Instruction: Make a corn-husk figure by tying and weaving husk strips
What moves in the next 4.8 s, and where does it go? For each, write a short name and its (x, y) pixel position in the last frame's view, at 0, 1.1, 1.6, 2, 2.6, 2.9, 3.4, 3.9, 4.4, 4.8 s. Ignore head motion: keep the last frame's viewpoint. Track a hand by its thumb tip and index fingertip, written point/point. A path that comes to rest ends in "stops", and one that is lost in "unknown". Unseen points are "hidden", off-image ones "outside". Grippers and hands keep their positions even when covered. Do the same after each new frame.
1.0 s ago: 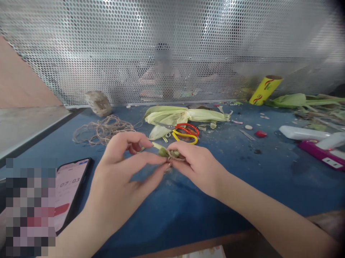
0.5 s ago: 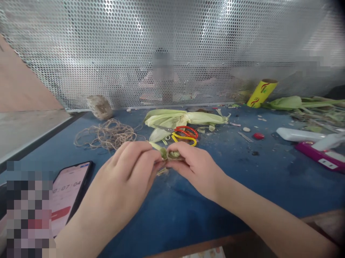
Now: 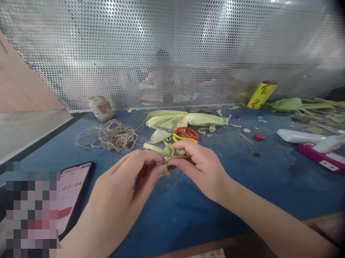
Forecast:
green corn-husk figure tied with twine: (169, 155) (171, 163) (170, 159) (170, 163) (169, 165) (174, 168) (178, 166) (173, 161) (174, 156) (171, 158)
left hand: (159, 167)/(160, 163) (156, 186)/(168, 175) (155, 184)/(151, 202) (151, 170)/(159, 176) (145, 177)/(160, 181) (154, 167)/(161, 174) (164, 168)/(165, 173) (161, 165)/(163, 154) (162, 163)/(162, 155) (152, 159)/(162, 158)
right hand: (169, 161)/(169, 158) (178, 179)/(166, 168) (171, 182)/(159, 166) (188, 178)/(178, 187) (195, 155)/(216, 154) (177, 177)/(170, 159) (165, 176)/(167, 172) (173, 151)/(178, 163) (182, 142)/(172, 149) (178, 146)/(168, 146)

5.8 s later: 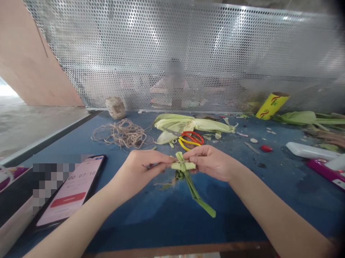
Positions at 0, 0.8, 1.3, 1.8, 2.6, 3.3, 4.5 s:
green corn-husk figure tied with twine: (183, 172) (187, 184) (188, 192) (188, 199) (185, 184) (182, 172) (180, 163)
left hand: (167, 162)/(174, 165) (178, 182)/(182, 185) (175, 179)/(181, 177) unknown
right hand: (188, 163)/(182, 161) (180, 171)/(182, 164) (179, 176)/(178, 177) (177, 184)/(175, 187) (179, 164)/(179, 175) (180, 161)/(175, 162) (185, 160)/(176, 162)

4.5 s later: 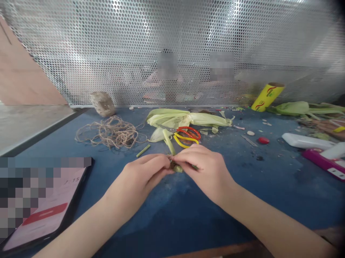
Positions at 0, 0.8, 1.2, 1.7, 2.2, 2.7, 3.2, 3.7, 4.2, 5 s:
green corn-husk figure tied with twine: (176, 164) (170, 168) (171, 174) (168, 171) (170, 168) (170, 166) (169, 159) (175, 160) (187, 181) (178, 180)
left hand: (169, 170)/(169, 174) (166, 161)/(162, 148) (168, 172)/(165, 152) (157, 175)/(160, 159) (155, 172)/(160, 177) (157, 167)/(157, 176) (154, 161)/(161, 162) (158, 158)/(164, 159) (169, 184)/(178, 192) (163, 172)/(172, 172)
right hand: (181, 160)/(171, 163) (176, 167)/(177, 173) (175, 171)/(175, 175) (176, 170)/(178, 175) (183, 174)/(179, 179) (185, 175)/(181, 182) (177, 158)/(181, 162) (182, 148)/(190, 153) (181, 152)/(188, 155) (171, 164)/(184, 164)

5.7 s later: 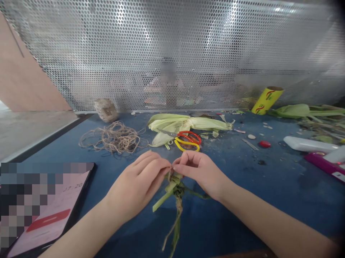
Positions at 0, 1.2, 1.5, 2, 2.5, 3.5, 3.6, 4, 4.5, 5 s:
green corn-husk figure tied with twine: (178, 189) (176, 186) (181, 186) (171, 176) (170, 171) (170, 175) (170, 175) (172, 182) (175, 181) (177, 180)
left hand: (163, 170)/(170, 172) (167, 164)/(175, 160) (174, 175)/(180, 169) (165, 164)/(158, 169) (164, 165)/(166, 159) (169, 169)/(168, 167) (170, 169)/(166, 166) (170, 171)/(155, 154) (172, 171)/(158, 157) (172, 172)/(166, 157)
right hand: (172, 169)/(184, 171) (175, 170)/(169, 174) (179, 169)/(168, 170) (181, 173)/(172, 176) (179, 165)/(175, 164) (175, 165)/(178, 162) (176, 166)/(177, 162) (179, 174)/(168, 167) (178, 168)/(171, 159) (183, 169)/(169, 169)

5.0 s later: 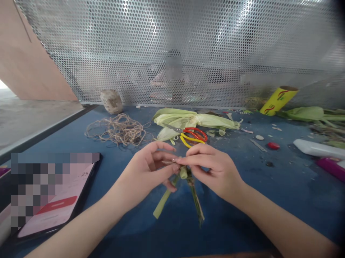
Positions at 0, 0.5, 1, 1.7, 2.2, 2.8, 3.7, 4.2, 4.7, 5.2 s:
green corn-husk figure tied with twine: (185, 175) (186, 177) (187, 181) (185, 182) (186, 177) (183, 179) (188, 198) (181, 201) (185, 208) (184, 196)
left hand: (181, 166)/(174, 151) (180, 164)/(178, 154) (184, 173)/(179, 157) (182, 175)/(175, 154) (180, 169)/(174, 153) (181, 165)/(172, 148) (182, 177)/(189, 167) (180, 193)/(182, 173) (182, 188)/(182, 157) (181, 180)/(178, 150)
right hand: (191, 164)/(177, 163) (193, 164)/(184, 169) (190, 169)/(183, 171) (184, 171)/(179, 171) (188, 156)/(189, 160) (185, 166)/(178, 166) (186, 174)/(182, 178) (179, 189)/(175, 190) (182, 184)/(176, 190) (184, 178)/(180, 185)

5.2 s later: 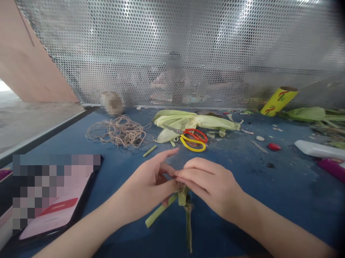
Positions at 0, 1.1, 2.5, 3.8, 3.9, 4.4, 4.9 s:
green corn-husk figure tied with twine: (184, 199) (182, 197) (173, 184) (183, 157) (184, 159) (178, 169) (174, 162)
left hand: (181, 182)/(178, 152) (181, 175)/(180, 159) (162, 160)/(171, 146) (179, 163)/(176, 174) (179, 161)/(178, 174) (167, 149)/(169, 151) (184, 170)/(179, 156)
right hand: (184, 181)/(180, 187) (180, 188)/(176, 188) (180, 181)/(184, 193) (185, 165)/(177, 159) (187, 168)/(178, 161) (187, 165)/(183, 164) (183, 164)/(181, 161)

